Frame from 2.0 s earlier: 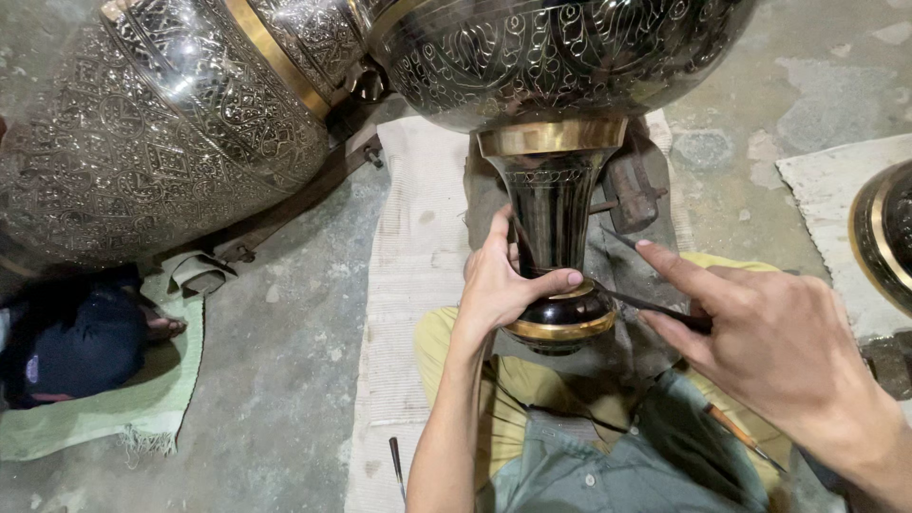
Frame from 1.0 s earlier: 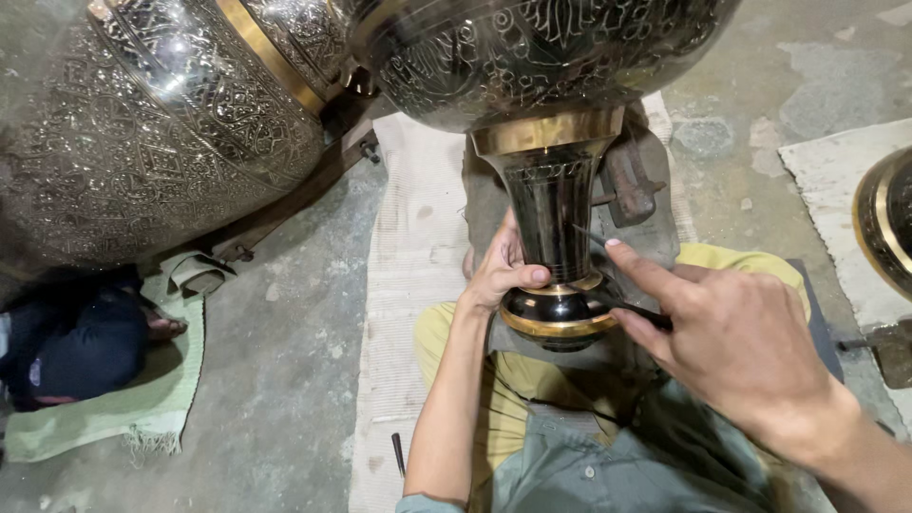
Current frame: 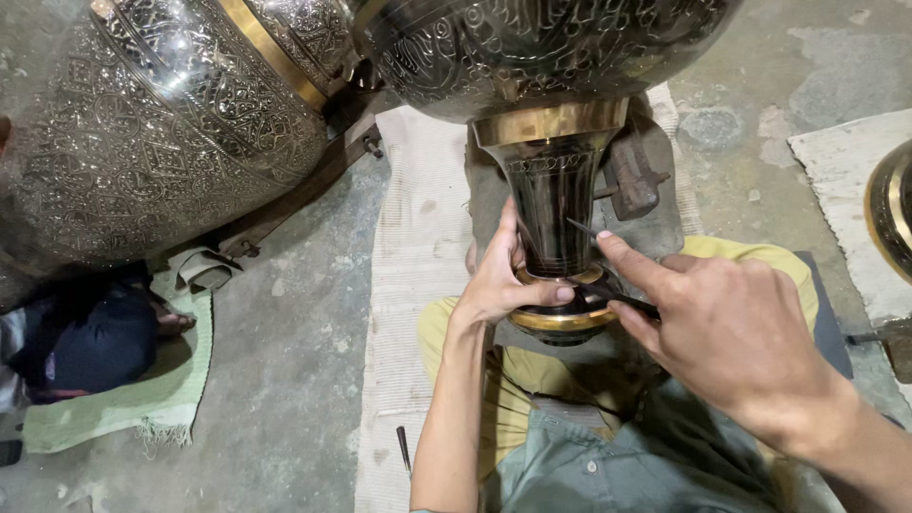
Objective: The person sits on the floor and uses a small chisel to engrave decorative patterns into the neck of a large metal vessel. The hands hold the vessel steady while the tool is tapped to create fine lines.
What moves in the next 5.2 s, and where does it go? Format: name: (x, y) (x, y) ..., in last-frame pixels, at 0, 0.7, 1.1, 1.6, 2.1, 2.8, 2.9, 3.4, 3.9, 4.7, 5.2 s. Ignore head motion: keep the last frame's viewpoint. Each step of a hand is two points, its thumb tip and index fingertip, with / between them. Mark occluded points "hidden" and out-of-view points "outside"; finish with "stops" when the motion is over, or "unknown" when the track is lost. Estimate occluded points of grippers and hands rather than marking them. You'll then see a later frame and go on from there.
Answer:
black metal dividers: (627, 279) (631, 280) (623, 279) (620, 276) (636, 288) (671, 285) (673, 282) (661, 284) (652, 281) (632, 275) (633, 276)
left hand: (569, 295)/(529, 180) (580, 302)/(505, 184) (591, 296)/(508, 180) (588, 297)/(509, 181) (589, 288)/(516, 184) (576, 274)/(546, 200) (574, 281)/(521, 202) (552, 273)/(551, 194) (566, 276)/(554, 200) (581, 290)/(535, 206) (582, 292)/(537, 206)
right hand: (616, 321)/(612, 244) (623, 317)/(614, 239) (619, 312)/(602, 235) (620, 313)/(605, 236) (617, 325)/(606, 242) (655, 322)/(651, 236) (652, 319)/(651, 232) (642, 325)/(633, 234) (633, 318)/(626, 237) (617, 316)/(605, 234) (618, 317)/(612, 236)

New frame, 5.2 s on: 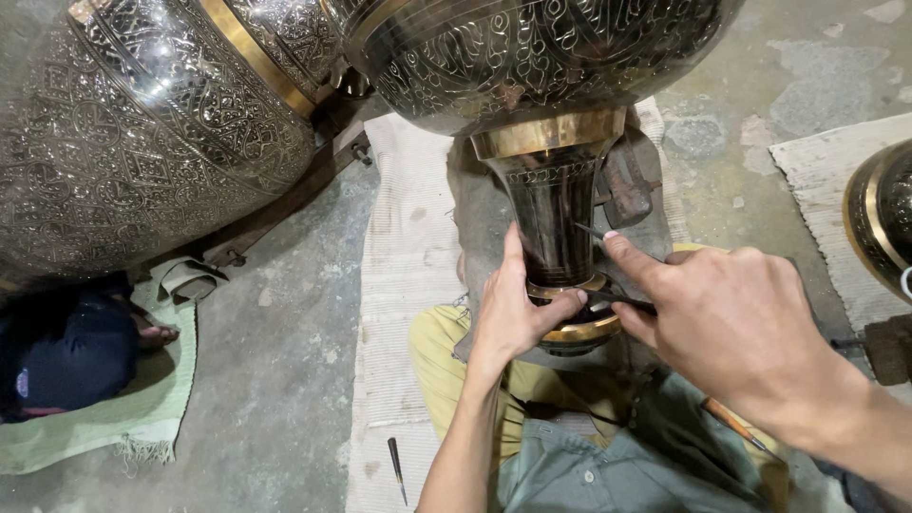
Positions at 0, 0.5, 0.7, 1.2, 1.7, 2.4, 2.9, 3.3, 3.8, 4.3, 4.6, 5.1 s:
black metal dividers: (633, 281) (631, 277) (650, 291) (677, 286) (673, 281) (752, 282) (730, 365) (731, 362) (726, 375) stops
small engraving chisel with orange handle: (738, 427) (738, 427) (738, 427) (738, 427) (738, 427) (738, 427) (738, 427) (717, 342) (691, 237) (616, 181) (574, 171) (552, 183)
left hand: (580, 296)/(535, 211) (575, 292)/(533, 216) (577, 281)/(530, 209) (541, 282)/(544, 194) (557, 284)/(539, 201) (564, 273)/(535, 207) (559, 269)/(533, 211) (582, 279)/(495, 190) (580, 277)/(522, 186) (565, 282)/(535, 192) (566, 276)/(537, 190) (572, 276)/(532, 194)
right hand: (617, 322)/(610, 242) (622, 313)/(616, 240) (635, 333)/(623, 252) (655, 324)/(659, 239) (645, 322)/(648, 235) (749, 297)/(765, 245) (731, 380)/(755, 346) (712, 420)/(717, 405) (697, 226)/(716, 173) (593, 196)/(595, 148) (545, 190)/(547, 158) (536, 188)/(535, 167)

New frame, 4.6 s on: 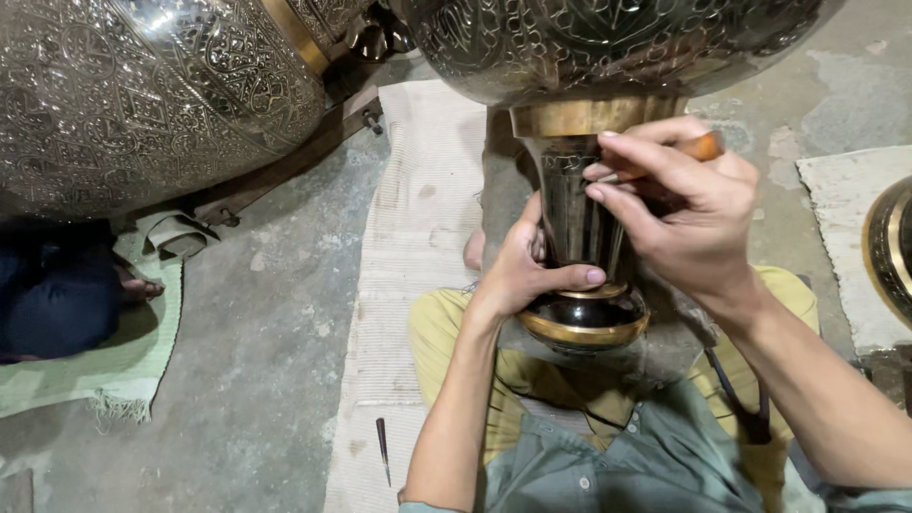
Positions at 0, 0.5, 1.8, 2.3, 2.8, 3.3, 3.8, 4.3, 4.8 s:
small engraving chisel with orange handle: (658, 160) (632, 169) (651, 163) (656, 160) (667, 161) (675, 162) (684, 162) (689, 165) (693, 165)
left hand: (598, 276)/(575, 181) (605, 276)/(569, 184) (608, 286)/(554, 180) (604, 288)/(555, 184) (602, 287)/(558, 189) (596, 283)/(560, 195) (561, 228)/(553, 191) stops
right hand: (596, 181)/(607, 145) (588, 177)/(595, 153) (592, 171)/(603, 183) (604, 178)/(606, 189) (607, 183)/(610, 192) (608, 186)/(612, 197) (607, 194)/(626, 204) (608, 196)/(627, 206) (615, 201)/(637, 209)

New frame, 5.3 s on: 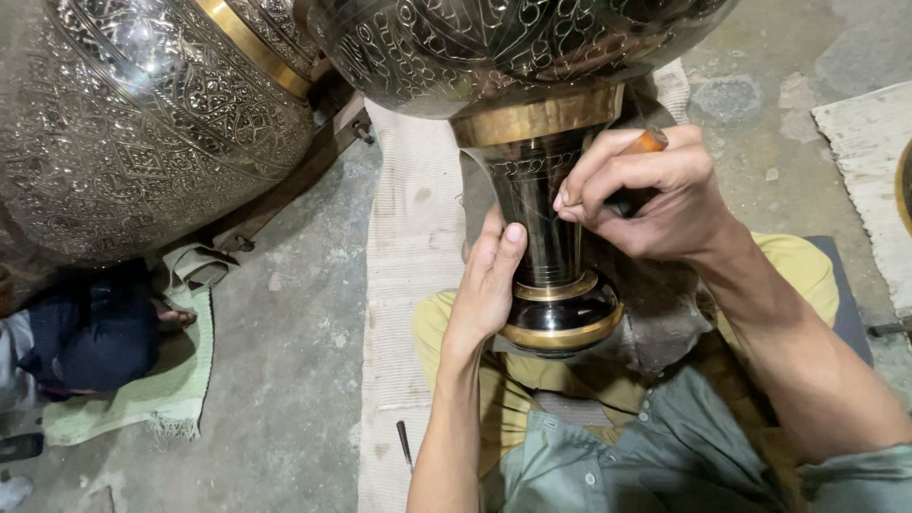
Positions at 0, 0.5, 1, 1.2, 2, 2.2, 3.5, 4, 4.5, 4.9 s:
small engraving chisel with orange handle: (618, 164) (639, 182) (651, 170) (651, 170) (652, 178) (650, 181) (647, 201) (646, 209) (639, 221) (633, 230)
right hand: (565, 207)/(588, 215) (612, 184)/(655, 152) (603, 170)/(625, 143) (601, 170)/(616, 155) (599, 178)/(613, 176) (598, 181)/(612, 179) (589, 197)/(602, 200) (587, 206)/(593, 208) (586, 216)/(585, 218) (580, 225)/(576, 230)

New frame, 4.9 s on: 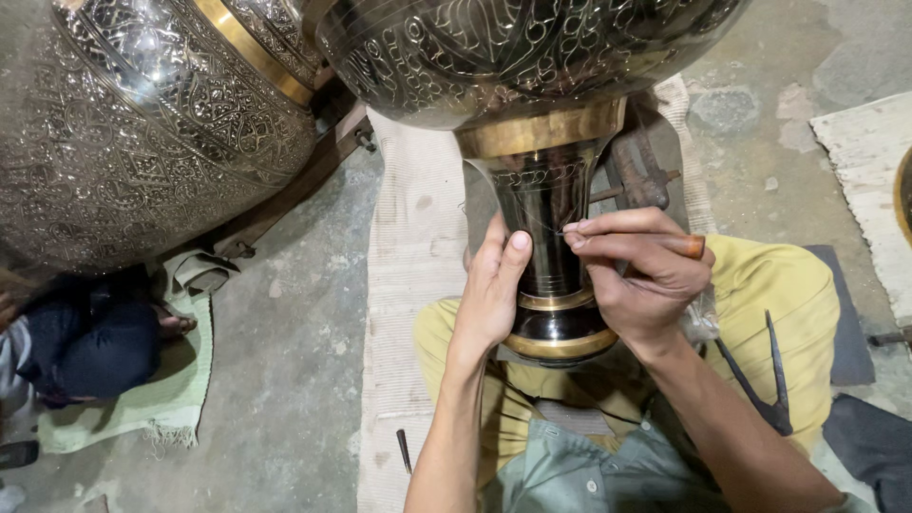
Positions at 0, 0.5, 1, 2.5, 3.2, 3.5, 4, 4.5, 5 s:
small engraving chisel with orange handle: (638, 239) (586, 178) (576, 186) (582, 175) (599, 175) (603, 178) (612, 175) (622, 178) (663, 180)
right hand: (586, 234)/(581, 239) (539, 192)/(528, 184) (546, 186)/(523, 197) (546, 202)/(533, 204) (561, 203)/(550, 212) (559, 199)/(547, 210) (572, 203)/(559, 214) (581, 209)/(570, 218) (612, 184)/(630, 158)

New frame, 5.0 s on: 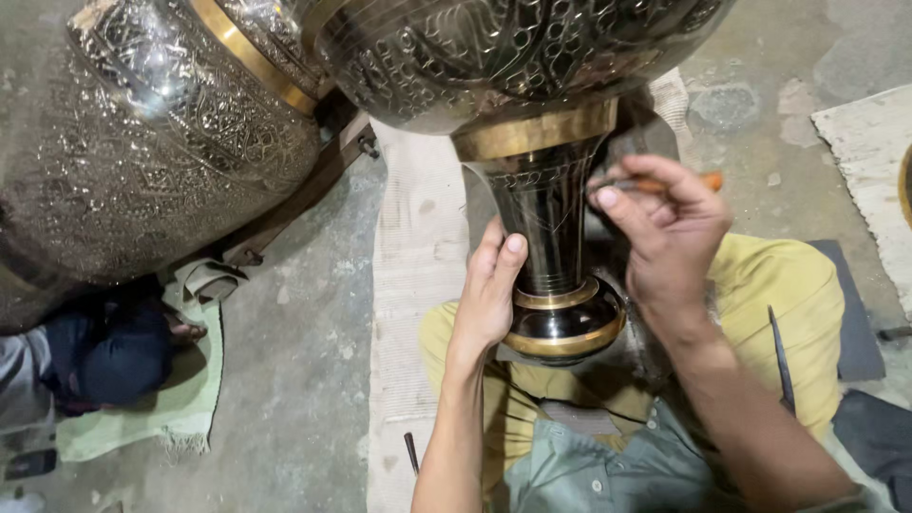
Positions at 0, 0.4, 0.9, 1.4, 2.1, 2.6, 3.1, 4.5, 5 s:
small engraving chisel with orange handle: (653, 184) (646, 187) (643, 188) (644, 190) (642, 199) (644, 201) (644, 206) (635, 221) (631, 226)
right hand: (603, 188)/(621, 163) (603, 187)/(618, 176) (595, 190)/(609, 184) (599, 191)/(610, 189) (594, 200)/(605, 198) (594, 200)/(606, 201) (593, 205)/(604, 207) (582, 217)/(585, 221) (583, 221)/(579, 225)

